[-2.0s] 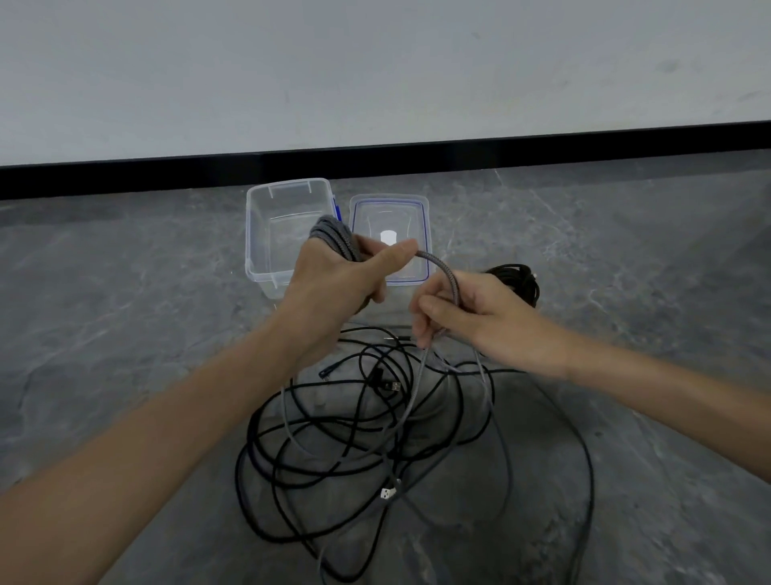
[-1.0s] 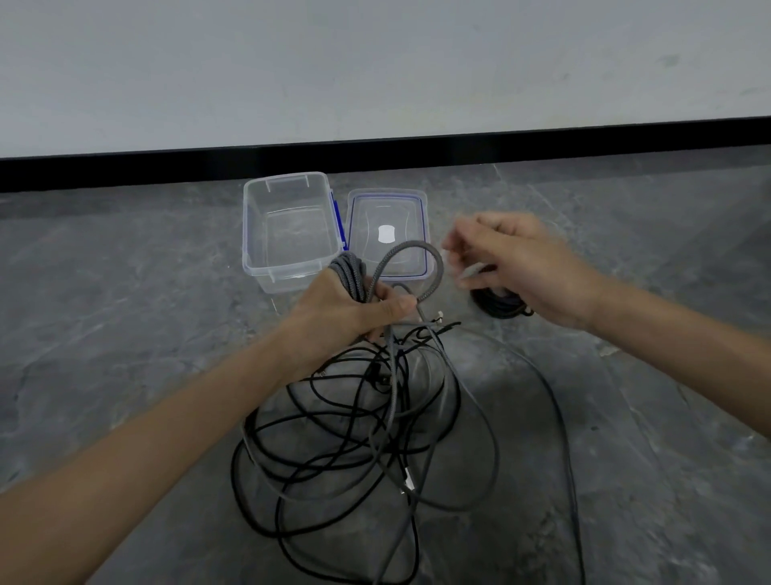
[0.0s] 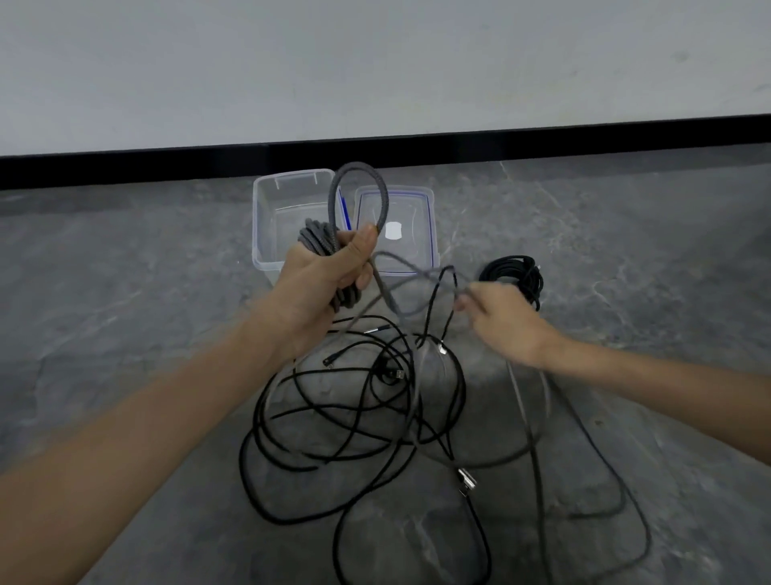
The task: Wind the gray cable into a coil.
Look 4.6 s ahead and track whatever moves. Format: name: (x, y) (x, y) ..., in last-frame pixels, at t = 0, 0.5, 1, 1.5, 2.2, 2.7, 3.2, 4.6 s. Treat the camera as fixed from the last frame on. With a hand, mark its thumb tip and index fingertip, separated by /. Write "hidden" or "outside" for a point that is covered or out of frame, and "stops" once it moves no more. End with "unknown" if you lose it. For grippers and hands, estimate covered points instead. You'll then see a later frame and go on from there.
gray braided cable: (325, 244) (324, 237) (331, 242) (318, 259) (296, 259) (305, 230) (303, 218) (332, 233)
loose black cable: (361, 422) (361, 422) (383, 408) (397, 383) (434, 352) (390, 437) (378, 433) (378, 433)
left hand: (371, 227)/(358, 256) (364, 218)/(360, 243) (378, 224)/(370, 250) (367, 247)/(356, 278) (347, 245)/(336, 275) (350, 207)/(343, 237) (353, 194)/(344, 235) (378, 204)/(361, 247)
right hand: (464, 297)/(464, 316) (438, 304)/(440, 297) (451, 285)/(426, 283) (452, 227)/(435, 236) (505, 135)/(497, 144) (420, 408)/(392, 424) (458, 354)/(437, 362) (379, 274)/(375, 275)

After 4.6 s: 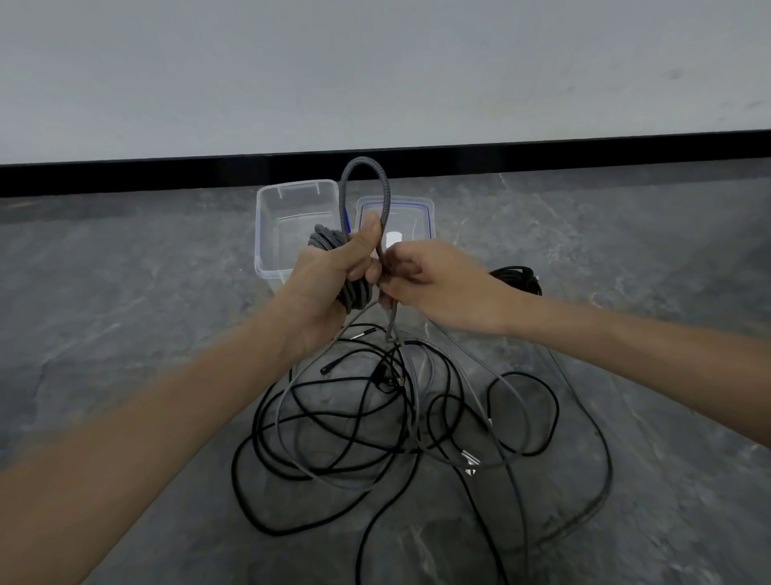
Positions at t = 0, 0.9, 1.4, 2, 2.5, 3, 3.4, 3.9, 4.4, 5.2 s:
gray braided cable: (335, 244) (420, 263) (331, 202) (375, 248) (396, 286) (408, 317) (396, 260) (320, 217) (366, 286) (428, 333)
left hand: (379, 216)/(363, 258) (423, 220)/(394, 265) (367, 175)/(357, 223) (433, 245)/(391, 295) (444, 340)/(416, 329) (457, 275)/(426, 326) (410, 169)/(410, 216) (360, 190)/(345, 256) (412, 277)/(378, 337) (477, 297)/(430, 330)
right hand: (380, 284)/(376, 284) (404, 243)/(409, 277) (373, 337)/(378, 375) (397, 313)/(424, 321) (413, 311)/(439, 313) (443, 245)/(450, 248) (402, 297)/(413, 314) (387, 346)/(398, 385) (401, 296)/(440, 335) (443, 243)/(444, 253)

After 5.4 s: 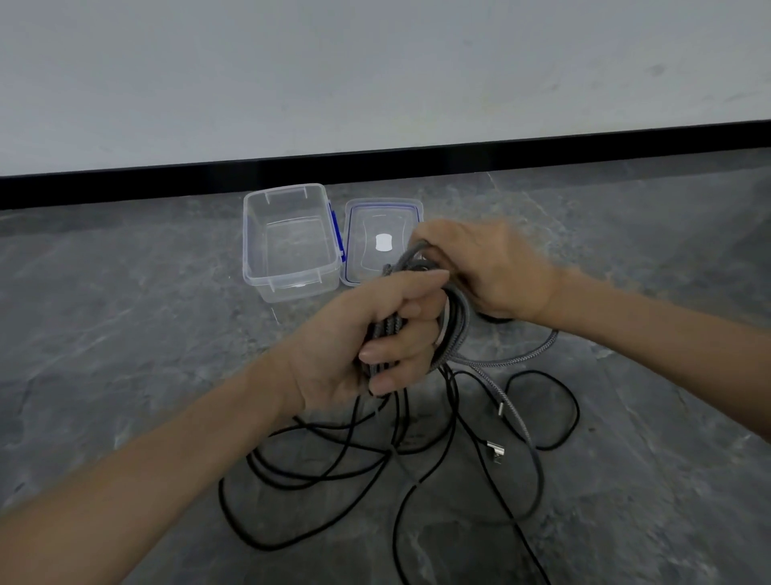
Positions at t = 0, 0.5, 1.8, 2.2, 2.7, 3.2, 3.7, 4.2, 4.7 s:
gray braided cable: (419, 316) (401, 271) (302, 258) (338, 274) (383, 300) (328, 277) (328, 273) (333, 271) (339, 302)
left hand: (443, 283)/(405, 321) (384, 206)/(354, 252) (321, 211)/(353, 261) (395, 271)/(386, 300) (451, 364)/(422, 331) (387, 279)/(364, 303) (379, 261)/(348, 295) (379, 256)/(367, 285) (382, 288)/(376, 317)
right hand: (420, 238)/(410, 233) (416, 311)/(427, 305) (371, 360)/(357, 387) (370, 349)/(402, 388) (403, 328)/(443, 346) (426, 258)/(452, 306) (425, 295)/(433, 317) (508, 287)/(504, 312) (431, 280)/(415, 318)

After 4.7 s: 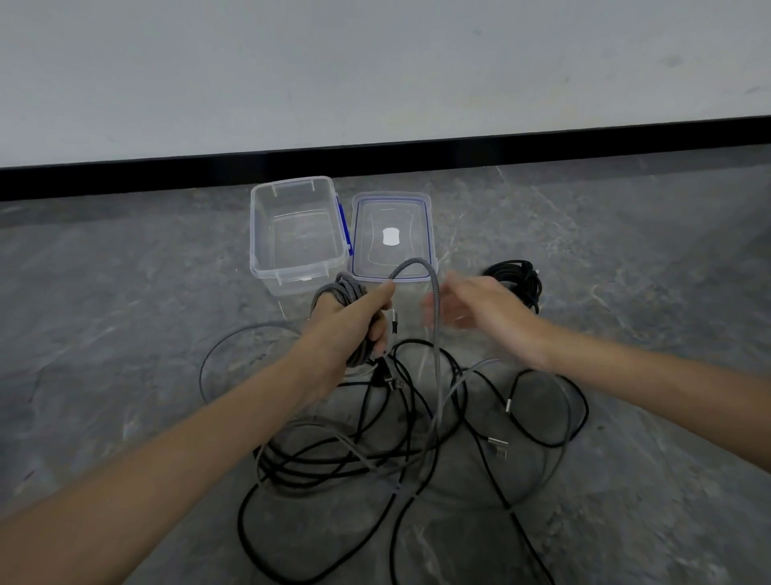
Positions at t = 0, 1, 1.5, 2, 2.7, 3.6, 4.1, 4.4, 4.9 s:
gray braided cable: (348, 296) (423, 291) (395, 230) (333, 196) (357, 254) (344, 260) (334, 264) (370, 301) (387, 307)
left hand: (392, 282)/(386, 311) (475, 303)/(436, 343) (436, 189)/(429, 232) (377, 163)/(360, 214) (405, 266)/(397, 292) (360, 208)/(367, 211) (377, 254)/(379, 261) (403, 259)/(410, 331) (446, 309)/(413, 328)
right hand: (441, 274)/(425, 312) (448, 214)/(441, 259) (400, 295)/(407, 319) (386, 355)/(393, 391) (373, 341)/(417, 370) (390, 375)/(437, 388) (374, 337)/(422, 356) (391, 282)/(411, 315) (402, 271)/(411, 272)

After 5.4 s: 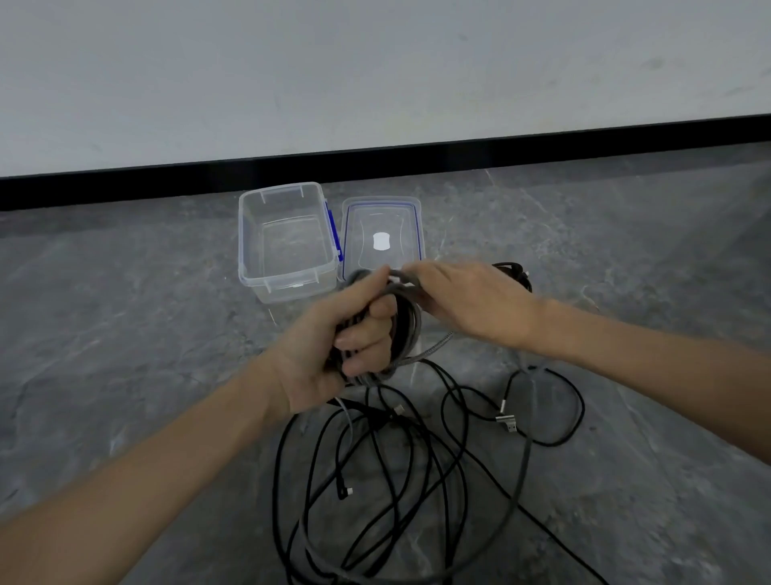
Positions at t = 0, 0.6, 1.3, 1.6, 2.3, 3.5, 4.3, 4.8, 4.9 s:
gray braided cable: (385, 321) (373, 262) (312, 233) (334, 235) (362, 266) (371, 328) (352, 311) (331, 311) (333, 312)
left hand: (398, 267)/(381, 315) (354, 197)/(341, 234) (302, 149)/(314, 200) (326, 145)/(331, 199) (420, 278)/(381, 299) (417, 354)/(417, 347) (364, 267)/(365, 289) (360, 273)/(360, 296) (363, 276)/(361, 299)
right hand: (404, 293)/(402, 275) (398, 338)/(402, 322) (361, 347)/(364, 358) (390, 347)/(387, 359) (369, 353)/(388, 367) (399, 286)/(411, 287) (418, 303)/(397, 268) (411, 297)/(408, 300) (411, 295)/(406, 296)

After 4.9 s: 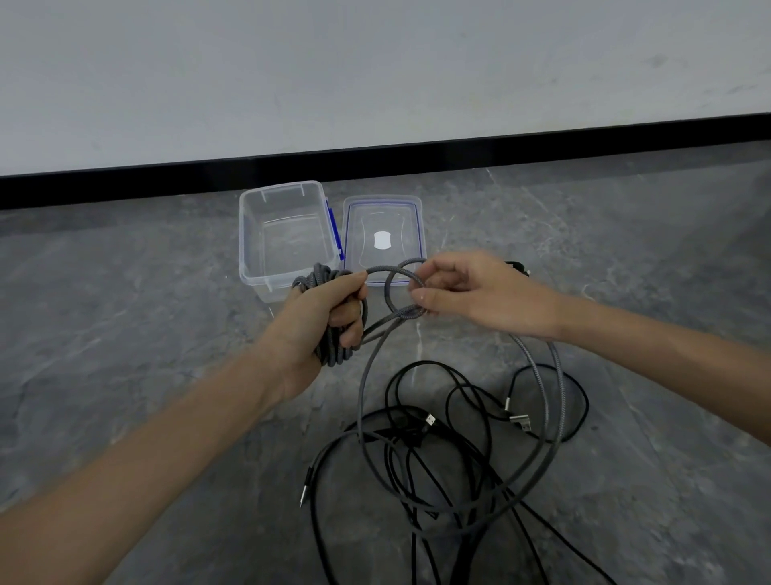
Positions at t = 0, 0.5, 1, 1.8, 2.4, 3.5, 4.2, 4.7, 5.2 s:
gray braided cable: (335, 311) (340, 287) (359, 286) (341, 297) (298, 286) (277, 280) (303, 287) (339, 289) (340, 295)
left hand: (365, 275)/(362, 298) (386, 286)/(379, 317) (406, 287)/(409, 314) (378, 290)/(383, 321) (340, 276)/(345, 299) (315, 266)/(325, 287) (341, 271)/(353, 296) (381, 289)/(384, 314) (386, 334)/(382, 320)
right hand: (413, 294)/(408, 295) (461, 298)/(440, 316) (464, 303)/(458, 317) (392, 325)/(406, 338) (441, 360)/(444, 371) (474, 376)/(488, 381) (454, 307)/(442, 283) (425, 317)/(429, 307) (418, 313)/(417, 310)

